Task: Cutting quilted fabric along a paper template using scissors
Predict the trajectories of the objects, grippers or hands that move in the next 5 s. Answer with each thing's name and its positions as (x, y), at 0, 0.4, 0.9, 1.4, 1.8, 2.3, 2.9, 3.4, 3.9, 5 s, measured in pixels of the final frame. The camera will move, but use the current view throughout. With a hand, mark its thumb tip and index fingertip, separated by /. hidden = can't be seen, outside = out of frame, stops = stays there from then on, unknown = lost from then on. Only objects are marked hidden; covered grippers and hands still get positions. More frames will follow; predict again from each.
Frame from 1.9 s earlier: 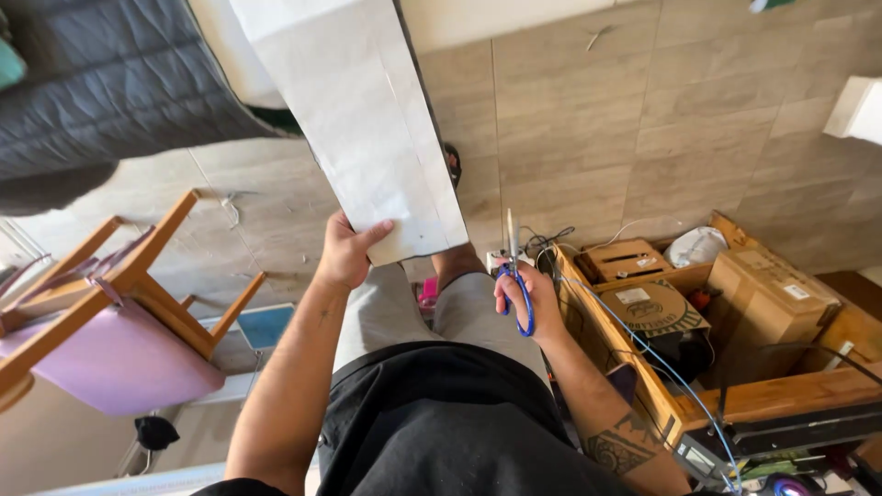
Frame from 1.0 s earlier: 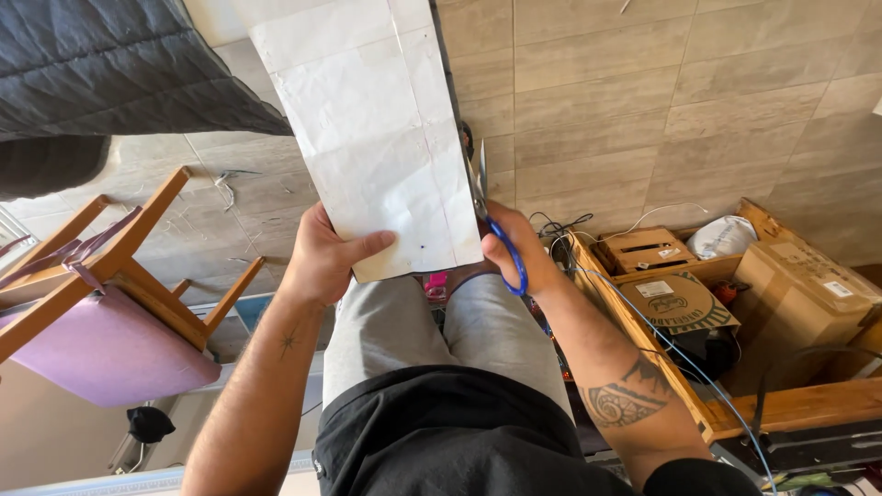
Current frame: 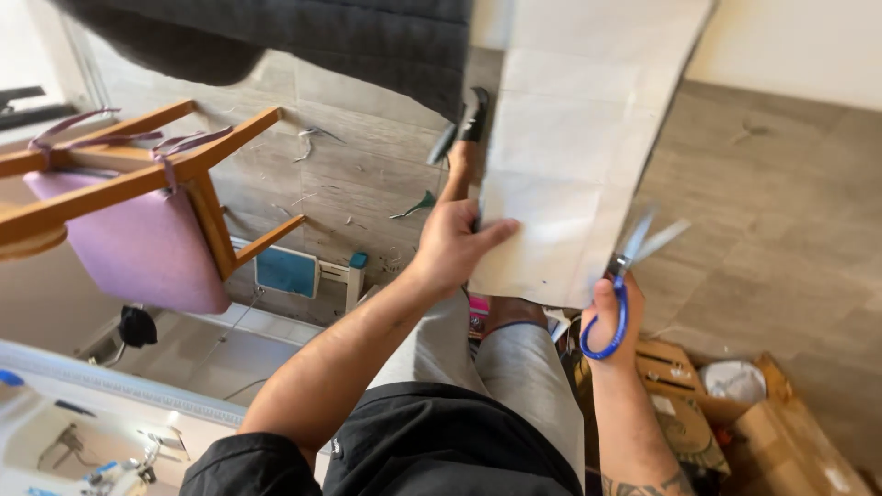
blue-handled scissors: (619, 278) (638, 249) (640, 272) (613, 279) (585, 319) (604, 295) (590, 303) (623, 273) (603, 274) (618, 233)
long white paper template: (572, 145) (590, 127) (564, 135) (563, 145) (552, 163) (548, 163) (548, 165) (550, 152) (548, 157) (547, 142)
left hand: (510, 232)/(499, 235) (518, 219)/(507, 209) (554, 197)/(536, 186) (559, 194)/(542, 183) (552, 196)/(532, 183) (553, 194)/(535, 182) (548, 194)/(532, 182) (551, 195)/(533, 181) (546, 197)/(532, 181) (540, 199)/(525, 182)
right hand: (597, 268)/(584, 259) (581, 241)/(598, 237) (621, 265)/(595, 250) (602, 286)/(582, 276) (576, 341)/(553, 313) (596, 312)/(574, 294) (578, 304)/(568, 321) (621, 280)/(585, 278) (591, 271)/(588, 290) (612, 227)/(598, 253)

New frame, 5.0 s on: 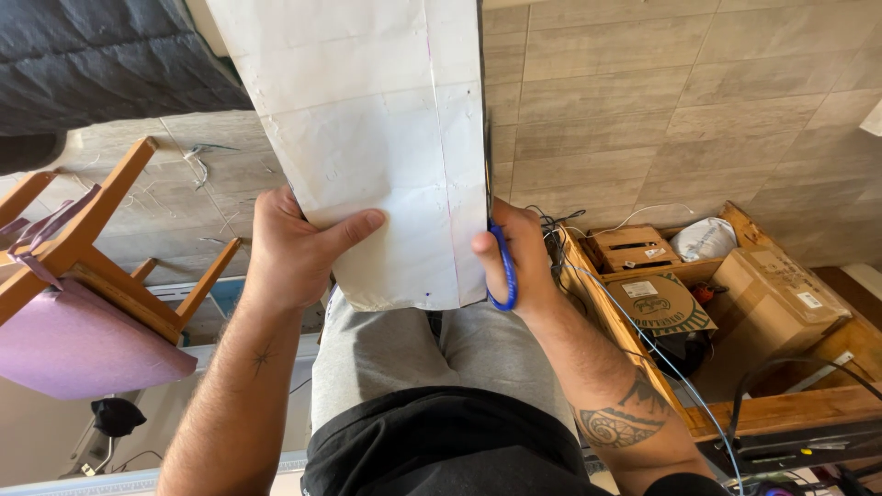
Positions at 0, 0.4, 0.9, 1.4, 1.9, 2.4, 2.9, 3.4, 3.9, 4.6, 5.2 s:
blue-handled scissors: (493, 225) (496, 185) (496, 184) (489, 163) (490, 170) (482, 127) (481, 127) (476, 89) (458, 79) (467, 83) (468, 83)
long white paper template: (376, 145) (371, 133) (370, 131) (362, 120) (363, 122) (359, 120) (364, 119) (367, 77) outside outside outside
left hand: (394, 215)/(371, 200) (389, 215)/(367, 202) (384, 218)/(364, 207) (381, 223)/(362, 207) (377, 227)/(359, 211) (375, 228)/(358, 210) (371, 231)/(357, 212) (366, 233)/(341, 215) (292, 73)/(307, 95) (267, 57)/(272, 52) outside
right hand: (477, 230)/(486, 246) (477, 200)/(485, 211) (476, 190)/(497, 215) (464, 187)/(468, 191) (466, 177)/(486, 203) (454, 118)/(470, 153) (451, 112)/(468, 157) (435, 60)/(452, 116) (404, 36)/(421, 108) (409, 50)/(421, 105) (405, 34)/(420, 99)

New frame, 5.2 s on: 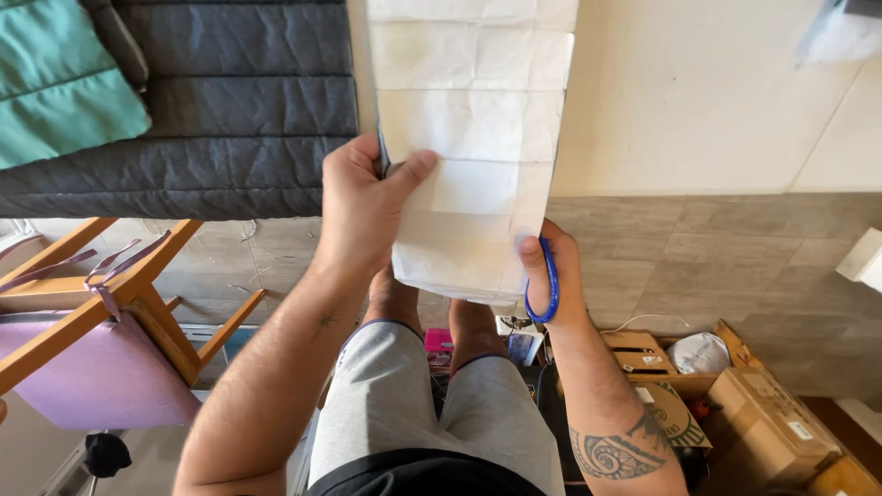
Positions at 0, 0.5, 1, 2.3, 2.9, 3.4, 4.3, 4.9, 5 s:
blue-handled scissors: (546, 251) (558, 240) (568, 241) (584, 198) (575, 183) (604, 155) (593, 110) outside outside
long white paper template: (471, 141) (470, 130) (470, 114) (463, 80) (455, 70) (447, 19) outside outside outside
right hand: (516, 223)/(509, 249) (538, 231)/(515, 245) (544, 215)/(537, 242) (565, 175)/(549, 212) (555, 155)/(548, 200) (605, 152)/(568, 195) (567, 89)/(574, 154) outside/(579, 55) outside/(575, 43)

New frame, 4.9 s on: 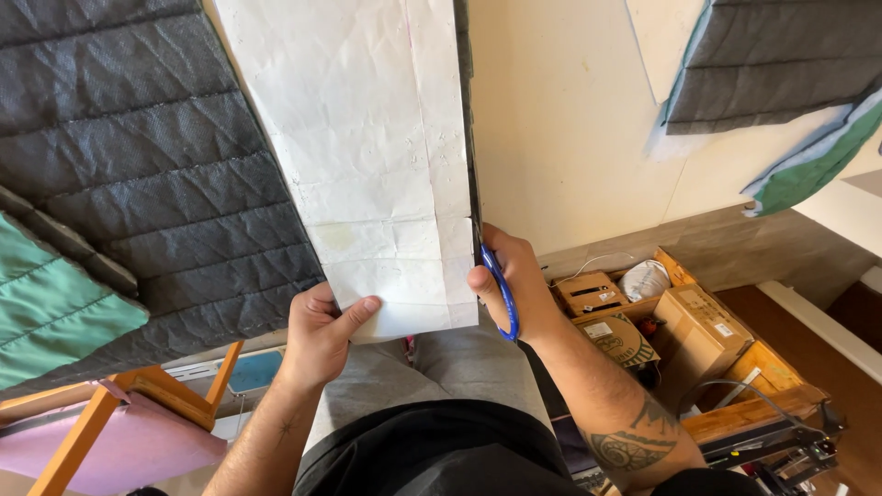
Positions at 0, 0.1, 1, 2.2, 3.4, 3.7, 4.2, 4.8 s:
blue-handled scissors: (485, 254) (480, 254) (467, 244) (472, 240) (463, 159) (463, 163) (462, 139) (465, 124)
long white paper template: (365, 165) (367, 165) (359, 97) (342, 116) (325, 84) (334, 84) (332, 82) (327, 69)
left hand: (374, 301)/(366, 303) (377, 300)/(366, 303) (303, 135)/(303, 117) (298, 144)/(285, 120) (301, 150)/(290, 134) (302, 151)/(291, 134) (306, 155)/(293, 141) (308, 157)/(295, 143)
right hand: (463, 264)/(468, 263) (460, 270)/(462, 264) (450, 245)/(439, 250) (454, 260)/(451, 255) (433, 184)/(441, 191) (431, 182)/(450, 203) (444, 149)/(441, 182) (436, 125)/(466, 164)

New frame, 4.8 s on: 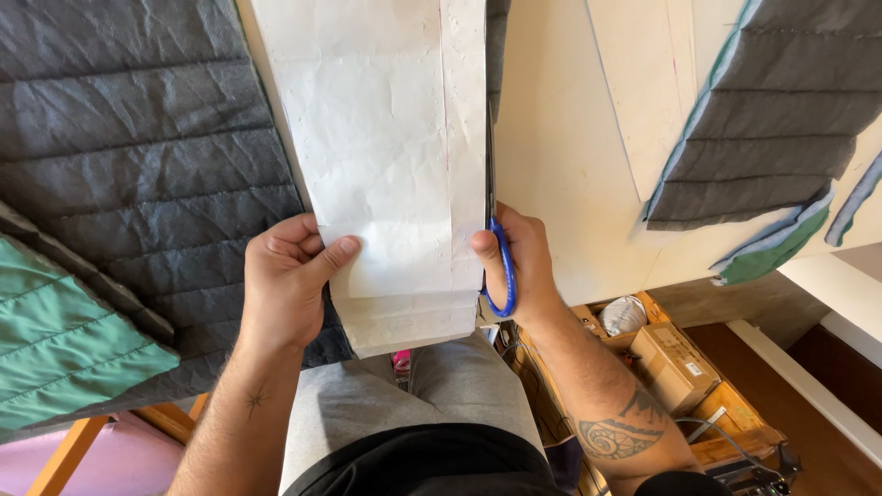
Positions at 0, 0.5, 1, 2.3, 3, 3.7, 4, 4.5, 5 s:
blue-handled scissors: (493, 225) (494, 178) (495, 143) (500, 97) outside outside outside outside (546, 132)
long white paper template: (383, 168) (381, 139) (378, 113) (381, 90) (376, 76) (376, 82) (380, 100) (390, 112) (381, 113)
right hand: (474, 230)/(490, 250) (482, 180)/(483, 208) (476, 131)/(466, 170) (483, 96)/(505, 146) outside/(523, 60) outside outside outside/(496, 15) (552, 158)/(500, 160)

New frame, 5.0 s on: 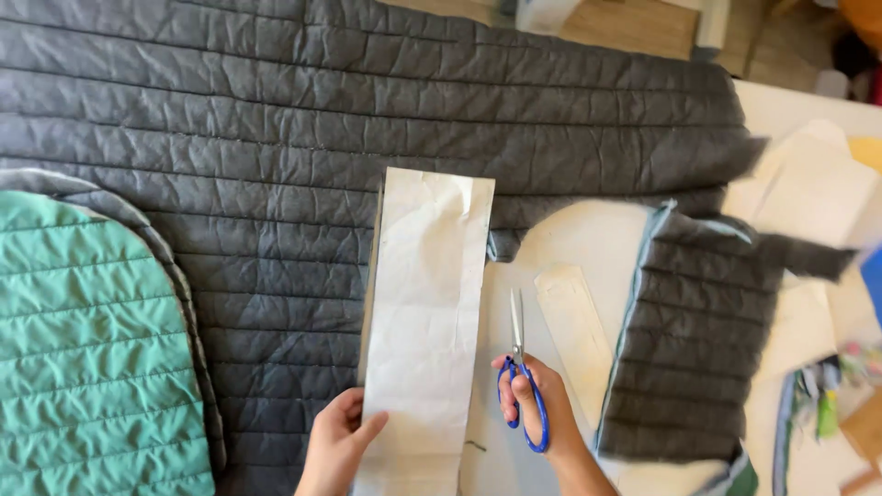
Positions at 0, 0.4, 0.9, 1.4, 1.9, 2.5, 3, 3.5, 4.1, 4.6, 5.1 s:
blue-handled scissors: (520, 362) (593, 327) (568, 208) (555, 213) (524, 237) (502, 246) (497, 247) (497, 250) hidden hidden hidden
long white paper template: (425, 333) (447, 336) (431, 322) (426, 318) (421, 324) (425, 328) (425, 328) (426, 331) (422, 332) (432, 333) (436, 325)
left hand: (386, 415)/(383, 399) (492, 276)/(491, 240) (487, 262)/(486, 194) (477, 254)/(476, 194) (476, 248)/(473, 195) (466, 237)/(471, 195) (465, 236)/(472, 196) (461, 233)/(473, 198) (456, 241)/(463, 203) (461, 243)/(470, 204) (461, 243)/(471, 202)
right hand: (519, 376)/(494, 375) (600, 342)/(566, 331) (557, 225)/(595, 236) (539, 209)/(581, 245) (526, 216)/(520, 270) (493, 228)/(482, 266) (481, 234)/(481, 275) (480, 240)/(484, 279) unknown

